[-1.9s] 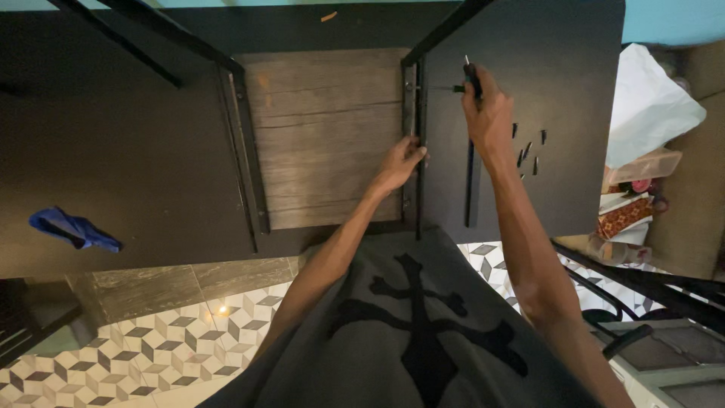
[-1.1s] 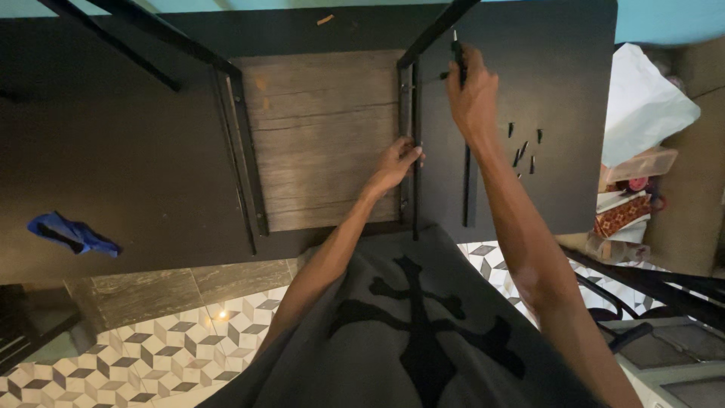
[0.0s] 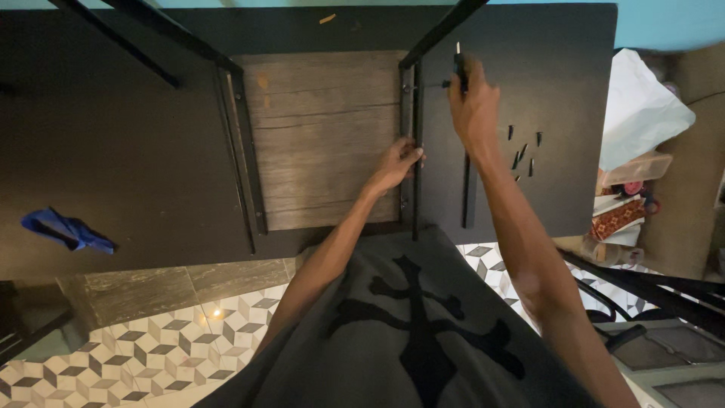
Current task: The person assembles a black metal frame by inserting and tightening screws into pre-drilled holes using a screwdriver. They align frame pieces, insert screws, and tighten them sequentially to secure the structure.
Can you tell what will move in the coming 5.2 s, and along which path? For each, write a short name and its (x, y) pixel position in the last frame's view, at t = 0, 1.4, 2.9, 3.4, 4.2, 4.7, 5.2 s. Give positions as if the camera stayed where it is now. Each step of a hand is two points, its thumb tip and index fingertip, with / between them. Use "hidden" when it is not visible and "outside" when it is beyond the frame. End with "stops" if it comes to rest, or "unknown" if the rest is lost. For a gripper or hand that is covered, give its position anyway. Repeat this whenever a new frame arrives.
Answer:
teal and black T-handle hex screwdriver: (458, 75) (444, 68) (433, 63) (435, 59) (439, 84) (441, 76) (438, 64)
right hand: (456, 74)/(461, 59) (441, 79)/(456, 86) (431, 77)/(450, 74) (431, 75)/(452, 47) (461, 77)/(426, 68) (444, 83)/(452, 71) (433, 71)/(450, 72)

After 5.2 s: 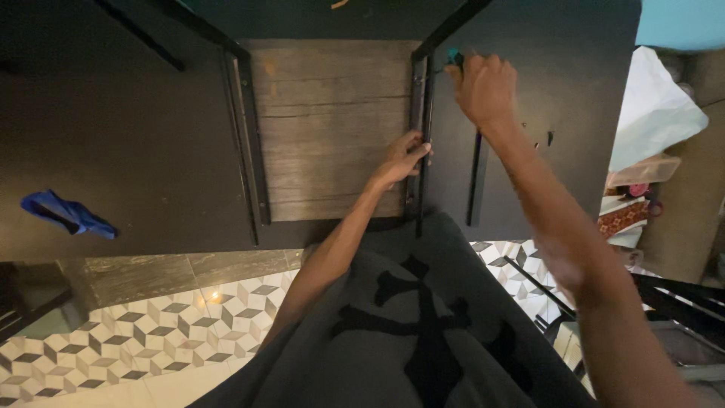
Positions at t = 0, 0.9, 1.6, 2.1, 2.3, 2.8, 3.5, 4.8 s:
teal and black T-handle hex screwdriver: (454, 59) (462, 81) (445, 76) (441, 57) (445, 51) (446, 57) (450, 49) (452, 72)
right hand: (450, 66)/(467, 67) (495, 81)/(455, 60) (462, 73)/(452, 56) (451, 70)/(463, 65) (456, 60)/(464, 59) (445, 69)/(463, 55) (443, 62)/(462, 63) (473, 79)/(448, 53)

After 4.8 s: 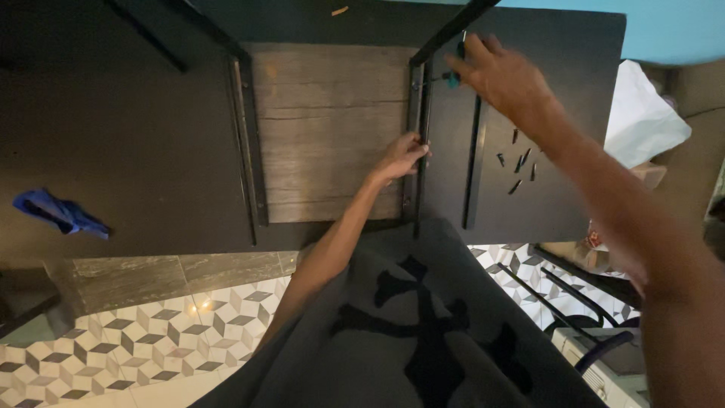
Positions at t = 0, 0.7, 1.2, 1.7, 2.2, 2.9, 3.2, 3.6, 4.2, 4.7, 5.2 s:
teal and black T-handle hex screwdriver: (454, 76) (451, 63) (451, 59) (458, 60) (501, 58) (483, 145) (468, 151) (453, 153) stops
right hand: (474, 83)/(451, 58) (456, 73)/(465, 63) (451, 73)/(469, 65) (457, 71)/(459, 59) (497, 69)/(500, 66) (473, 151)/(476, 151) (459, 159)/(462, 155) (458, 161)/(466, 155) (452, 96)/(437, 96) (434, 167)/(433, 171) (410, 204)/(416, 201)

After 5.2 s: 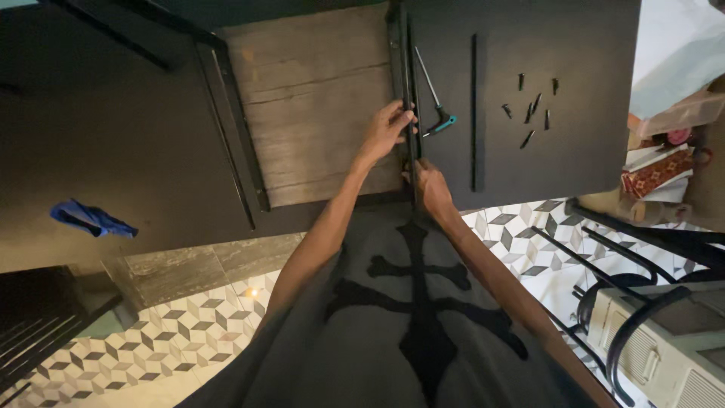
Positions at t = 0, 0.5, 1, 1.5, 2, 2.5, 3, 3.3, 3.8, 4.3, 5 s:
black metal leg frame: (404, 68) (412, 63) (399, 61) (388, 63) stops
left hand: (411, 112)/(414, 107) (413, 111)/(416, 104) (404, 110)/(407, 105) (398, 112)/(399, 104) (401, 114)/(403, 105) (405, 116)/(407, 107) (404, 114)/(395, 104) (405, 118)/(399, 106) (401, 116)/(398, 107) (401, 114)/(397, 103) (399, 115)/(402, 107)
right hand: (406, 174)/(413, 169) (413, 180)/(405, 168) (413, 176)/(412, 173) (411, 181)/(398, 169) (405, 176)/(394, 166) (412, 180)/(405, 168) (416, 179)/(404, 164) (419, 180)/(400, 167) stops

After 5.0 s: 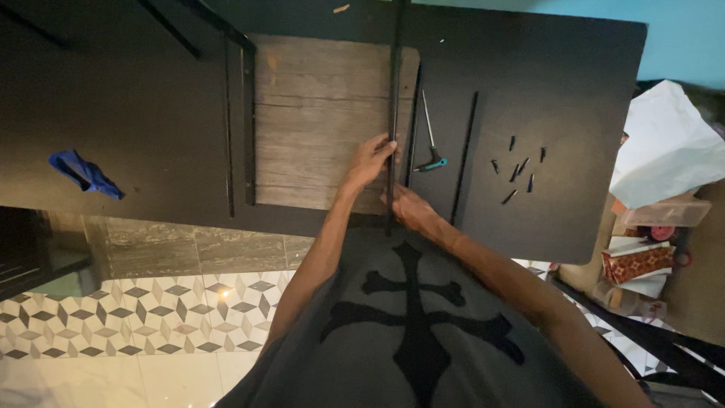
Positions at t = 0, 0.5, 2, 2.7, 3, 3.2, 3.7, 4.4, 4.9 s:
black metal leg frame: (394, 100) (396, 100) (395, 97) (395, 98) (388, 99) (379, 97) (367, 98) (375, 98) (377, 97)
left hand: (394, 143)/(398, 138) (398, 144)/(399, 137) (392, 140)/(396, 133) (394, 139)/(398, 134) (381, 136)/(381, 127) (368, 123)/(364, 111) (348, 131)/(351, 130) (374, 128)/(363, 114) (403, 116)/(395, 92)
right hand: (396, 211)/(386, 197) (395, 207)/(385, 192) (395, 209)/(386, 192) (391, 208)/(382, 188) (428, 182)/(430, 177) (437, 186)/(439, 183) (404, 154)/(407, 154) (393, 148)/(404, 137) (403, 140)/(404, 129)

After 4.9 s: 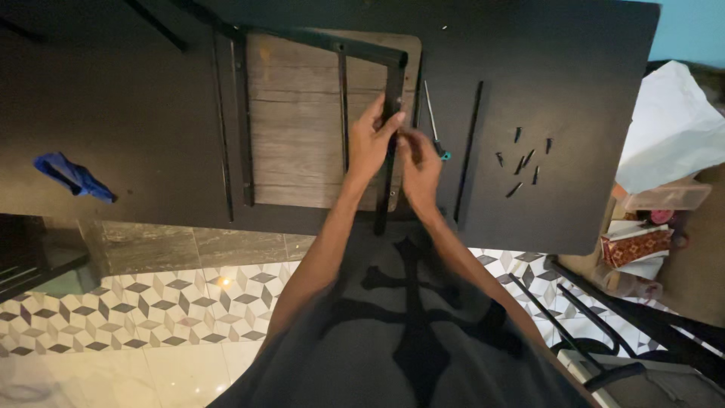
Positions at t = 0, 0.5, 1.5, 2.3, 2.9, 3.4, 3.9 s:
black metal leg frame: (374, 96) (381, 98) (381, 101) (381, 101) (383, 100) (386, 101) (399, 99)
small black screw: (399, 100) (404, 111) (403, 116) (404, 118) (406, 116) (418, 117) (437, 117)
left hand: (402, 116)/(392, 90) (403, 127)/(395, 96) (401, 130)/(392, 111) (403, 131)/(393, 114) (391, 127)/(390, 113) (357, 122)/(358, 115) (370, 119)/(373, 111)
right hand: (402, 141)/(402, 129) (405, 121)/(411, 110) (405, 122)/(409, 110) (402, 122)/(408, 112) (408, 121)/(413, 112) (420, 123)/(425, 115) (423, 134)/(441, 115)

